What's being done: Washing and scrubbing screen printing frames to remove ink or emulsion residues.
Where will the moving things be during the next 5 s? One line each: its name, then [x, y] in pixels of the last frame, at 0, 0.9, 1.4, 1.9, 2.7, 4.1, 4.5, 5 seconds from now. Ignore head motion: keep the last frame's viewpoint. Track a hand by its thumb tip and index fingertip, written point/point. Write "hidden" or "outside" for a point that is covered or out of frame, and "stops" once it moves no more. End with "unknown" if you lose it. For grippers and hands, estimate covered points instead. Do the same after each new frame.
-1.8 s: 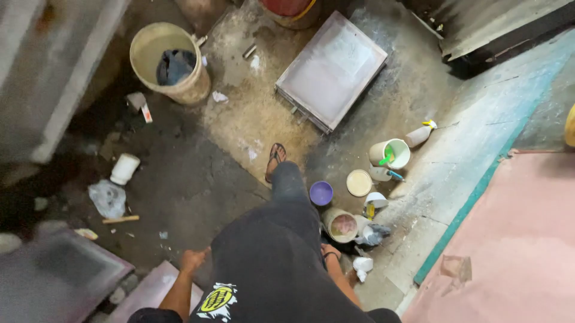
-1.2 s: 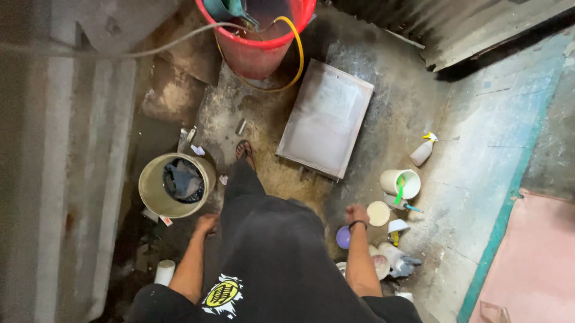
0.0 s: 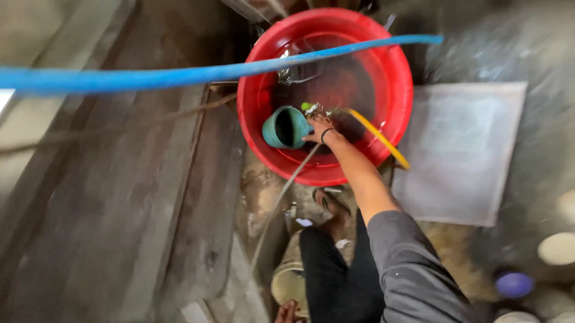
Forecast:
teal water dipper: [287, 127] [309, 92] [441, 181] [561, 232] [329, 65] [535, 196] outside [334, 52]
left hand: [292, 297]/[293, 296] [266, 188]/[268, 192] [378, 107]/[376, 110] [391, 128]/[381, 102] [341, 172]/[341, 156] [338, 171]/[336, 153] [343, 174]/[341, 155] [340, 174]/[340, 156]
right hand: [301, 137]/[311, 116] [313, 113]/[313, 114] [415, 202]/[410, 210] [489, 225]/[505, 235] [332, 89]/[335, 84] [497, 199]/[493, 204] [526, 155]/[554, 165] [338, 85]/[344, 76]

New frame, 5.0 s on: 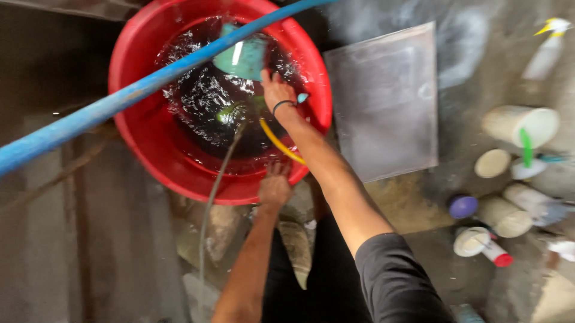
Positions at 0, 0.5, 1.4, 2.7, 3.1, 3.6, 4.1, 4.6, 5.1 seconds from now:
teal water dipper: [241, 56] [260, 57] [521, 98] [248, 58] [315, 86] [386, 114] [285, 94] [286, 116] [286, 116]
right hand: [261, 86]/[265, 73] [266, 91]/[263, 104] [475, 130]/[501, 125] [251, 84]/[260, 101] [309, 135]/[312, 143] [437, 148]/[416, 172] [336, 132]/[333, 171] [342, 185]/[345, 169] outside/[389, 320]

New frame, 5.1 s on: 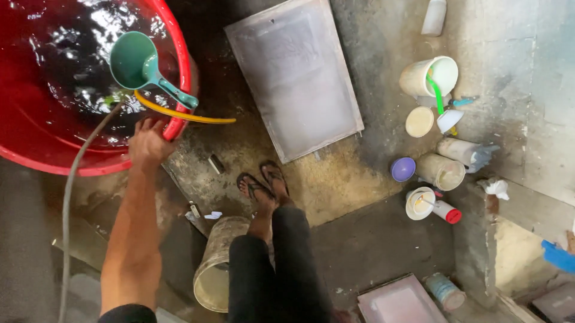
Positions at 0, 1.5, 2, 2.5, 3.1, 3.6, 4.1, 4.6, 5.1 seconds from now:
left hand: [180, 139]/[167, 120] [340, 302]/[336, 290] outside outside outside outside outside unknown

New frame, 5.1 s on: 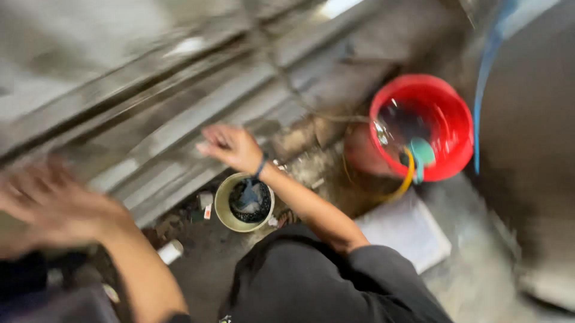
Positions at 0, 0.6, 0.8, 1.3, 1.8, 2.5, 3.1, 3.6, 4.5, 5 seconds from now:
green spray wand: [378, 137] [378, 137] [378, 137] [364, 129] [357, 169] outside outside [385, 278] [347, 209] [368, 248]
yellow hose: [402, 188] [402, 188] [392, 170] [395, 183] [378, 197] [337, 245] [327, 257] [320, 266] [336, 262] [333, 234]
left hand: [21, 222]/[27, 169] [341, 180]/[332, 179] [367, 168]/[360, 165] [432, 101]/[400, 104] [416, 154]/[413, 149] [376, 303]/[392, 297] [381, 270]/[386, 267] [419, 280]/[411, 282] [391, 249]/[385, 251] [400, 252]/[396, 253]
right hand: [206, 152]/[211, 142] [405, 168]/[421, 165] [406, 159]/[404, 167] [431, 193]/[425, 194] [406, 194]/[403, 192] [431, 298]/[442, 297] [405, 303]/[412, 301] [415, 273]/[417, 272] outside outside

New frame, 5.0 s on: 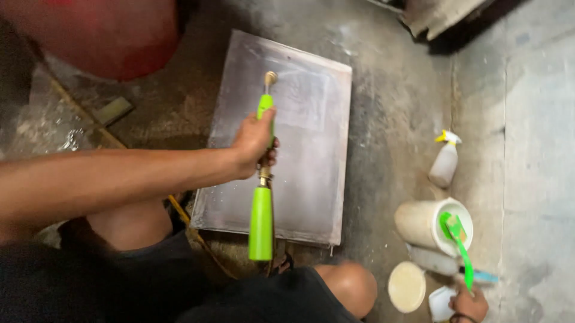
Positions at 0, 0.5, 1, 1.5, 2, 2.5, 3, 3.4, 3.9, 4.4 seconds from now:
green spray wand: [264, 166] [277, 192] [275, 159] [282, 144] [278, 136] [266, 130] [256, 119] [253, 126] [245, 129] [242, 139]
yellow hose: [175, 206] [51, 79] [78, 89] [78, 83] [69, 77] [53, 73] [47, 73] [41, 74] [40, 64] [45, 67]
green scrub brush: [458, 242] [306, 124] [295, 112] [316, 67] [291, 54] [269, 33] [234, 17] [242, 19] [227, 56] [232, 73]
left hand: [272, 109]/[271, 121] [293, 152]/[290, 156] [293, 121]/[291, 127] [298, 107]/[295, 114] [289, 102]/[288, 109] [271, 97]/[269, 103] [257, 84]/[257, 91] [255, 87]/[254, 95] [248, 96]/[245, 106] [246, 108]/[245, 118]
right hand: [463, 276]/[464, 282] [335, 159]/[339, 146] [312, 150]/[319, 137] [323, 108]/[335, 95] [308, 95]/[319, 80] [279, 69]/[290, 59] [253, 52]/[263, 40] [262, 58]/[268, 43] [259, 101]/[264, 79] [263, 119]/[268, 97]

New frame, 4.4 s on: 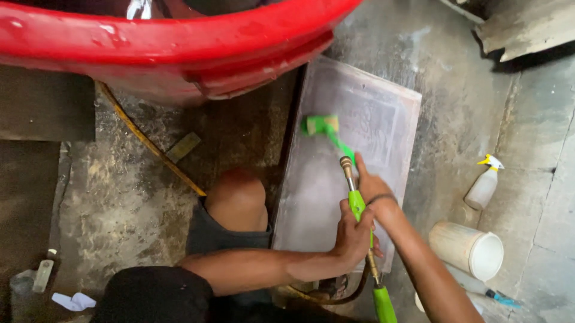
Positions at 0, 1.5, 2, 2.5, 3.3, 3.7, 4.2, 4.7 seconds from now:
green spray wand: [367, 242] [368, 290] [373, 277] [377, 263] [377, 239] [377, 230] stops
yellow hose: [153, 148] [171, 149] [170, 151] [166, 148] [163, 152] [166, 146] [162, 150] [161, 153]
green scrub brush: [327, 131] [380, 170] [376, 161] [345, 139] [377, 96] [346, 85] [365, 93] [377, 92]
left hand: [370, 208]/[362, 211] [384, 251]/[375, 250] [386, 234]/[378, 237] [387, 223]/[378, 224] [387, 199]/[378, 200] [381, 188]/[374, 188] [385, 192]/[378, 194] [385, 188]/[378, 189]
right hand: [355, 182]/[357, 153] [383, 218]/[388, 201] [387, 205]/[393, 191] [372, 182]/[379, 165] [380, 134]/[390, 119] [364, 131]/[369, 112] [374, 137]/[383, 116] [378, 135]/[387, 113]

